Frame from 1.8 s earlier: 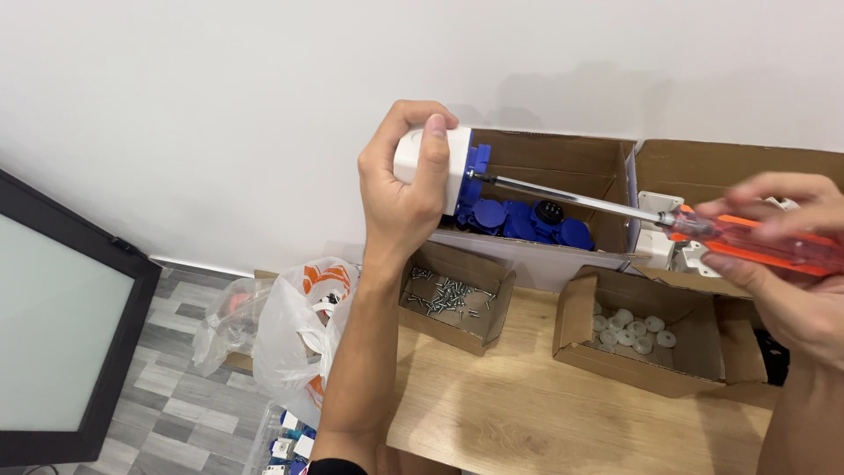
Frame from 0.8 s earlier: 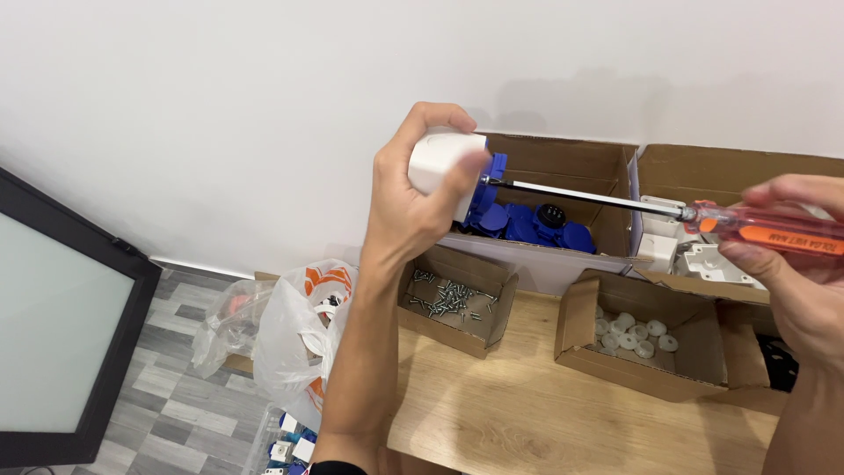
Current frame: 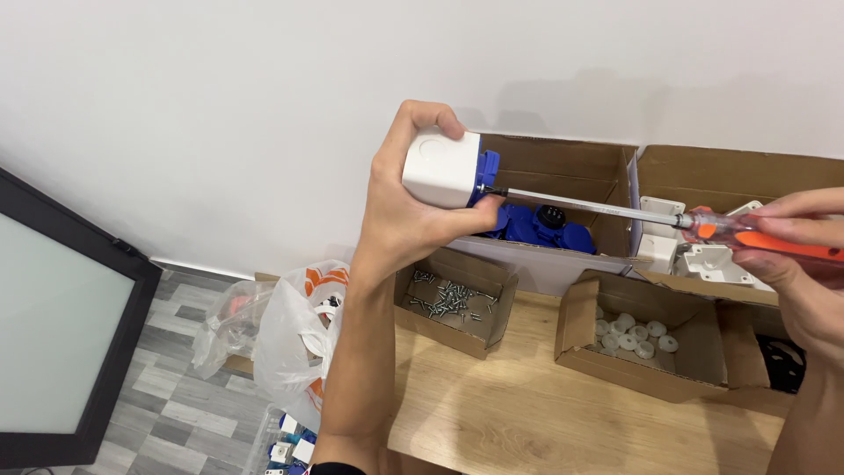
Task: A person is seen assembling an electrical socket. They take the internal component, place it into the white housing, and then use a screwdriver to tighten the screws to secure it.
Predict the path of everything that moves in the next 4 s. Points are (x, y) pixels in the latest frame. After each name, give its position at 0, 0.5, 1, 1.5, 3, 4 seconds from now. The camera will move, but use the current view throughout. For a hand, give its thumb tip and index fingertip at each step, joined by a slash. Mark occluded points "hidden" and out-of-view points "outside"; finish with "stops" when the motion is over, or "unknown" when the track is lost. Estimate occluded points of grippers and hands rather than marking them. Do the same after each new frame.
orange-handled screwdriver: (686, 222) (669, 231) (667, 227) (674, 223) (670, 211) (684, 291)
white socket housing: (440, 169) (434, 169) (437, 170) (435, 168) (429, 166) (450, 211)
blue socket insert with flip lid: (485, 173) (477, 174) (481, 175) (479, 173) (466, 165) (478, 234)
left hand: (493, 205)/(455, 141) (482, 204)/(446, 142) (485, 205)/(450, 142) (485, 204)/(448, 143) (477, 181)/(444, 133) (481, 248)/(465, 183)
right hand: (742, 251)/(764, 226) (747, 240)/(716, 221) (717, 259)/(733, 206) (728, 260)/(754, 228) (726, 256)/(771, 222) (657, 259)/(660, 235)

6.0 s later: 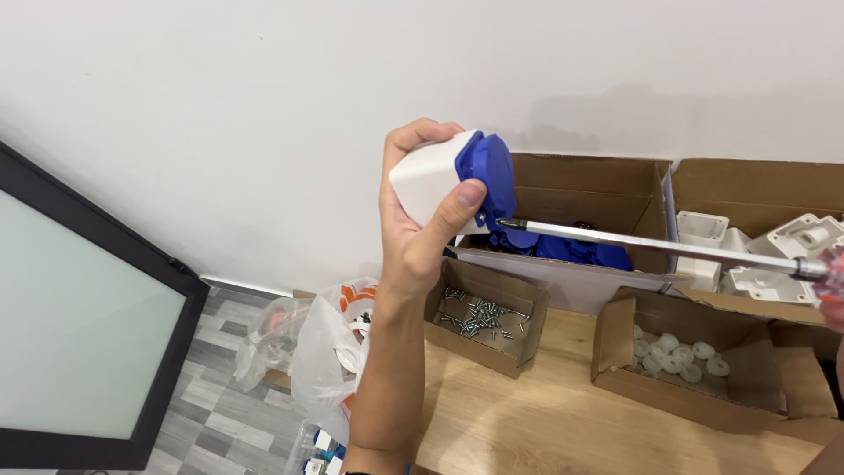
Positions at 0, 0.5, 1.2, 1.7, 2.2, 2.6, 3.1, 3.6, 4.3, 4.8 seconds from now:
orange-handled screwdriver: hidden hidden (682, 276) (669, 274) (669, 268) (667, 275) (678, 265) (679, 263) (679, 256) (666, 257)
white socket housing: (427, 181) (429, 185) (422, 191) (418, 190) (412, 188) (410, 189) (415, 189) (415, 188) (412, 183) (405, 182)
blue socket insert with flip lid: (489, 177) (491, 182) (475, 205) (470, 205) (462, 204) (462, 205) (468, 204) (468, 204) (465, 196) (459, 192)
small silver screw: (481, 219) (469, 229) (460, 235) (453, 230) (448, 229) (449, 230) (454, 230) (455, 228) (455, 224) (449, 221)
left hand: (474, 189)/(445, 135) (472, 197)/(449, 143) (464, 191)/(436, 158) (463, 178)/(437, 162) (455, 177)/(428, 160) (454, 179)/(428, 161) (460, 179)/(432, 160) (458, 179)/(431, 160) (455, 174)/(427, 156) (448, 170)/(419, 153)

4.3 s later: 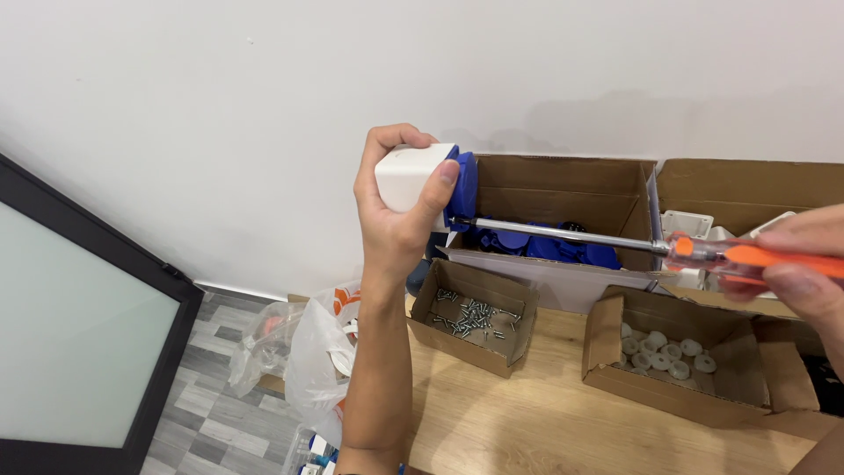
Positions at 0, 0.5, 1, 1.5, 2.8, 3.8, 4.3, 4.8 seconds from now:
orange-handled screwdriver: (670, 248) (657, 248) (664, 242) (650, 235) (645, 254) (659, 234) (704, 214) (690, 246)
white socket housing: (410, 177) (403, 176) (400, 177) (394, 175) (391, 179) (384, 177) (425, 236) (455, 275)
blue socket insert with flip lid: (462, 189) (456, 185) (454, 184) (447, 181) (443, 185) (438, 178) (464, 254) (482, 308)
small silver screw: (452, 220) (447, 217) (446, 217) (441, 214) (439, 217) (442, 214) (479, 187) hidden
left hand: (451, 167)/(424, 151) (445, 163)/(417, 148) (440, 164)/(414, 147) (436, 162)/(406, 145) (433, 165)/(404, 147) (427, 166)/(393, 147) (459, 267)/(462, 200) (487, 317)/(502, 262)
right hand: (768, 266)/(732, 256) (764, 231)/(712, 242) (732, 282)/(754, 271) (741, 240)/(716, 222) (769, 256)/(700, 246) (738, 270)/(766, 249) (783, 247)/(808, 204) (771, 269)/(790, 222)

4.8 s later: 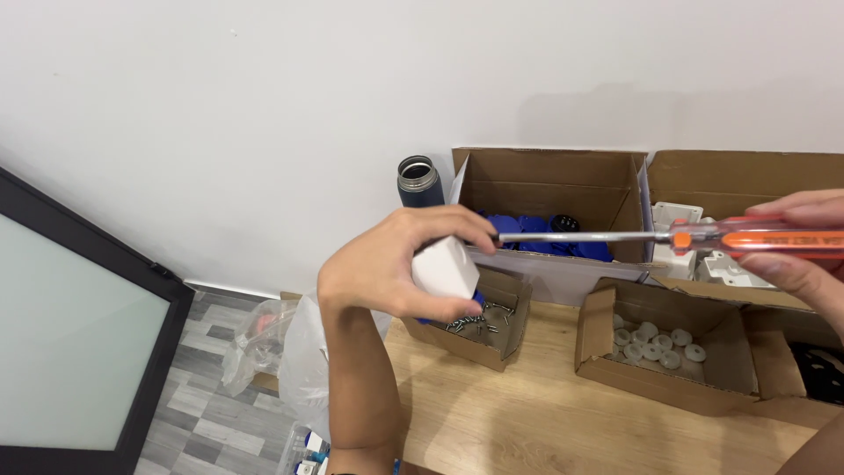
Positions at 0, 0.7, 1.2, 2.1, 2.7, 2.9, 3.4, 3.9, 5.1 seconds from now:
orange-handled screwdriver: (678, 237) (803, 321) (693, 316) outside outside outside outside (803, 294) (734, 299)
white socket housing: (444, 269) (469, 227) (517, 266) (569, 358) (598, 447) (599, 440) (609, 436) (592, 417) (592, 417)
blue socket insert with flip lid: (472, 302) (513, 239) (584, 274) (764, 321) outside outside (797, 318) (695, 293) (657, 317)
black rubber gasket: hidden hidden hidden (786, 358) outside outside (797, 318) (690, 296) (664, 315)
left hand: (477, 312)/(492, 256) (512, 271)/(498, 200) (574, 348)/(576, 218) (581, 408)/(604, 334) (571, 449)/(612, 441) (569, 438)/(610, 425) (637, 460)/(638, 427) (646, 339)/(640, 335) (621, 331)/(620, 330)
right hand: (757, 259)/(776, 212) (830, 303)/(839, 219) (598, 350)/(631, 251) (766, 385)/(790, 262) outside/(798, 238) outside/(789, 241) outside/(753, 236) (738, 336)/(670, 224) (674, 387)/(627, 261)

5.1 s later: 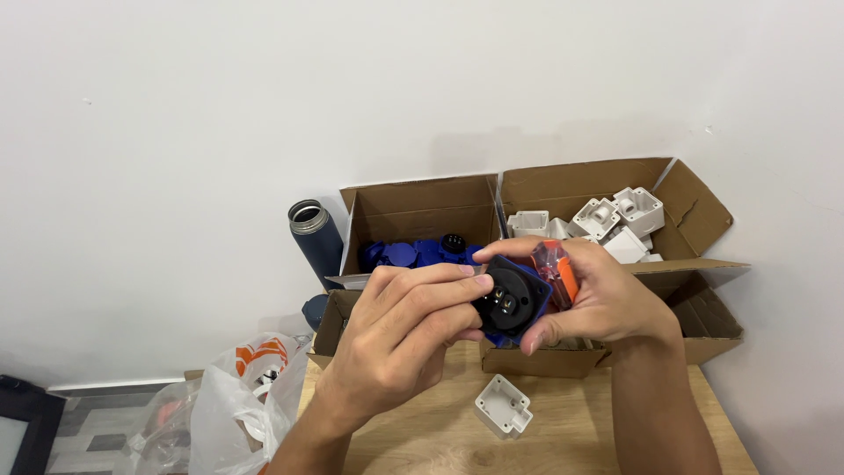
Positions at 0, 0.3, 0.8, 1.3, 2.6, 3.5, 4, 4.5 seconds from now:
orange-handled screwdriver: (555, 273) (555, 274) (800, 235) outside (642, 299) (604, 341) (670, 317) (639, 248)
blue socket insert with flip lid: (510, 300) (510, 300) (708, 267) outside (495, 270) (499, 305) (545, 316) (531, 287)
black rubber gasket: (509, 296) (509, 296) (498, 269) hidden hidden hidden hidden hidden
left hand: (477, 314)/(476, 314) (477, 310)/(476, 311) (462, 275)/(462, 274) (644, 330)/(646, 321) (499, 317)/(489, 215) (494, 309)/(523, 255) (546, 332)/(568, 260) (504, 325)/(555, 244)
right hand: (529, 351)/(484, 260) (526, 349)/(487, 259) (744, 321)/(686, 211) outside/(771, 219) (574, 330)/(557, 264) (507, 345)/(544, 278) (597, 334)/(618, 263) (576, 225)/(577, 218)

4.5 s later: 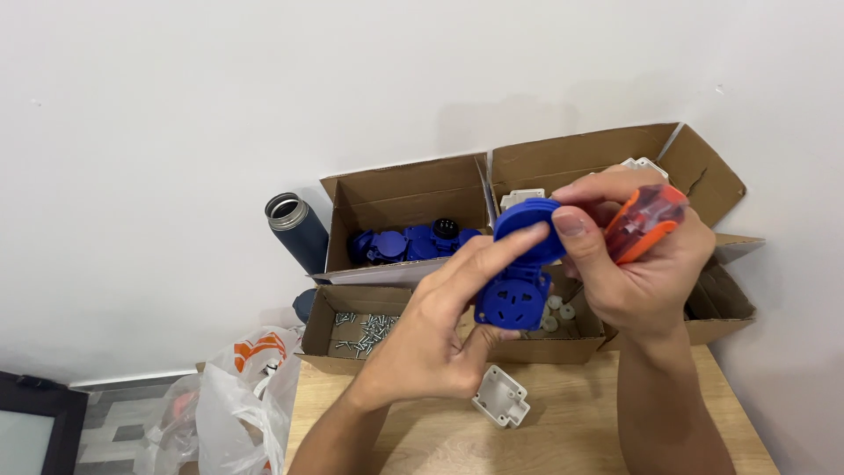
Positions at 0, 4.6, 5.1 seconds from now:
blue socket insert with flip lid: (517, 280) (423, 243) (404, 267)
left hand: (489, 321)/(540, 232) (405, 287)/(438, 220) (418, 297)/(403, 236)

